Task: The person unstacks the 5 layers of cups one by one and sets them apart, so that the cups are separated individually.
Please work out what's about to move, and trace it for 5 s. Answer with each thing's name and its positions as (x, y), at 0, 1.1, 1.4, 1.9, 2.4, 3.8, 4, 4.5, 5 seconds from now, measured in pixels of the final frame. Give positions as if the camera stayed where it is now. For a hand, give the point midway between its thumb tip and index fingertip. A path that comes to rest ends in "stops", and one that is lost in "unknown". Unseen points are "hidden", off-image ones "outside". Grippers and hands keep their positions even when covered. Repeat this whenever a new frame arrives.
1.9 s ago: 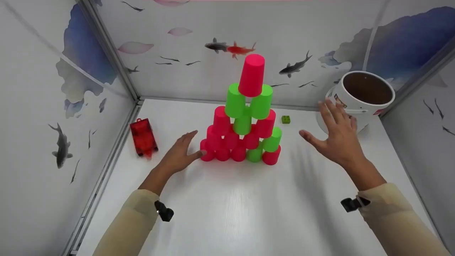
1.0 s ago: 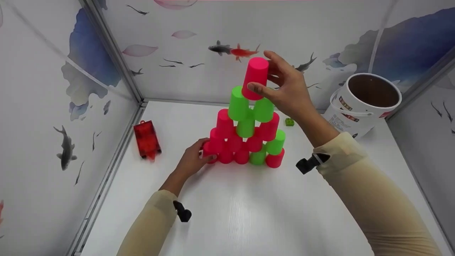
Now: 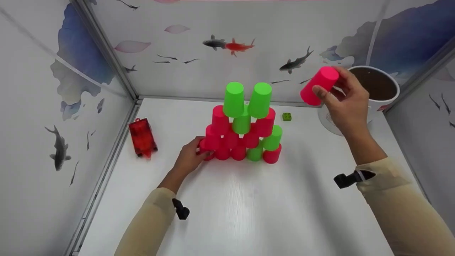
red plastic cup: (319, 86) (310, 144) stops
green plastic cup: (260, 100) (260, 100) (260, 100) (260, 100) (260, 100) (331, 143) (326, 147) stops
right hand: (324, 80) (312, 141) (309, 126) (279, 100) (263, 95) (335, 138) (330, 144) (329, 144) (317, 119)

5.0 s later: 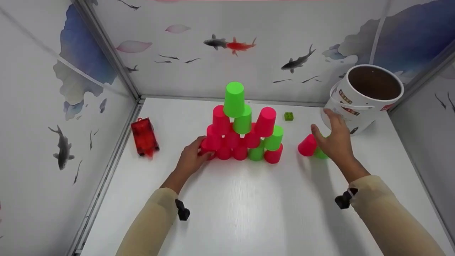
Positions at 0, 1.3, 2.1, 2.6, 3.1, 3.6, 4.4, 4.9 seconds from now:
green plastic cup: (235, 100) (239, 94) (323, 94) (345, 117) (350, 137) (342, 148) stops
right hand: (319, 119) (242, 89) (324, 90) (346, 112) (352, 132) (346, 144) (338, 125) (277, 113)

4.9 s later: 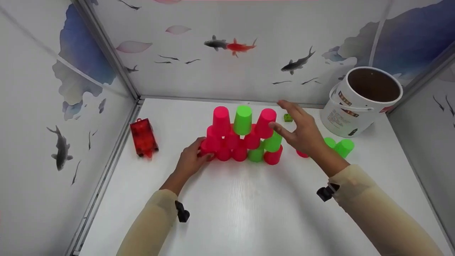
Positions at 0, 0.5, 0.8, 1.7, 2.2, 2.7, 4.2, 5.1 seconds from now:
red plastic cup: (265, 123) (270, 120) (290, 118) (310, 156) (308, 161) stops
right hand: (278, 115) (275, 117) (295, 116) (315, 152) (313, 159) (313, 159) (312, 155) (249, 119)

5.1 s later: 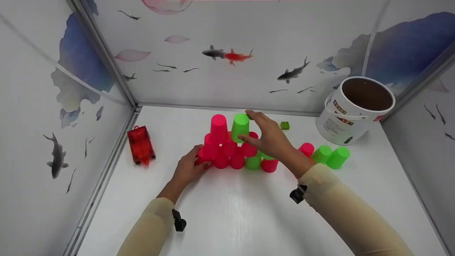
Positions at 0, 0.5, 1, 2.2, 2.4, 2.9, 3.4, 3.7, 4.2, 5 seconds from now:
green plastic cup: (240, 128) (244, 125) (285, 120) (333, 160) (330, 166) (327, 171) stops
right hand: (246, 127) (247, 123) (289, 117) (335, 157) (332, 163) (329, 170) (329, 165) (323, 153) (288, 128) (235, 126)

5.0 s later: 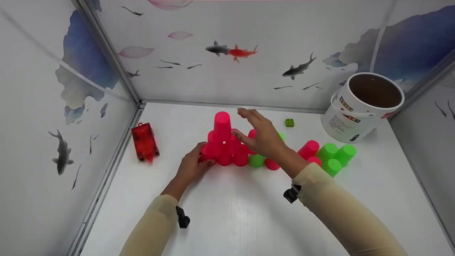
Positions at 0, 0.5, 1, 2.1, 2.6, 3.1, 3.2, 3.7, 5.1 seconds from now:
red plastic cup: (223, 126) (223, 125) (222, 125) (251, 117) (289, 121) (322, 131) (328, 134) (351, 149) (348, 170)
right hand: (238, 123) (225, 122) (225, 123) (253, 114) (292, 117) (324, 128) (329, 131) (351, 145) (350, 164)

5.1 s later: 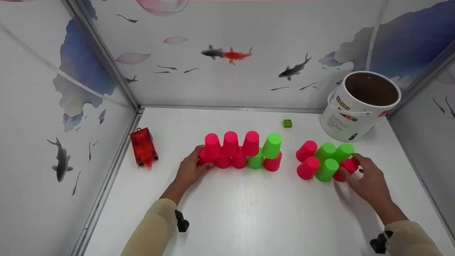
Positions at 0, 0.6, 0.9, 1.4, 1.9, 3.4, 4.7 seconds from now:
green plastic cup: (272, 146) (272, 146) (272, 146) (271, 145) (273, 144) (314, 171) (312, 185)
right hand: (348, 163) (311, 142) (284, 140) (274, 143) (275, 143) (316, 168) (314, 181)

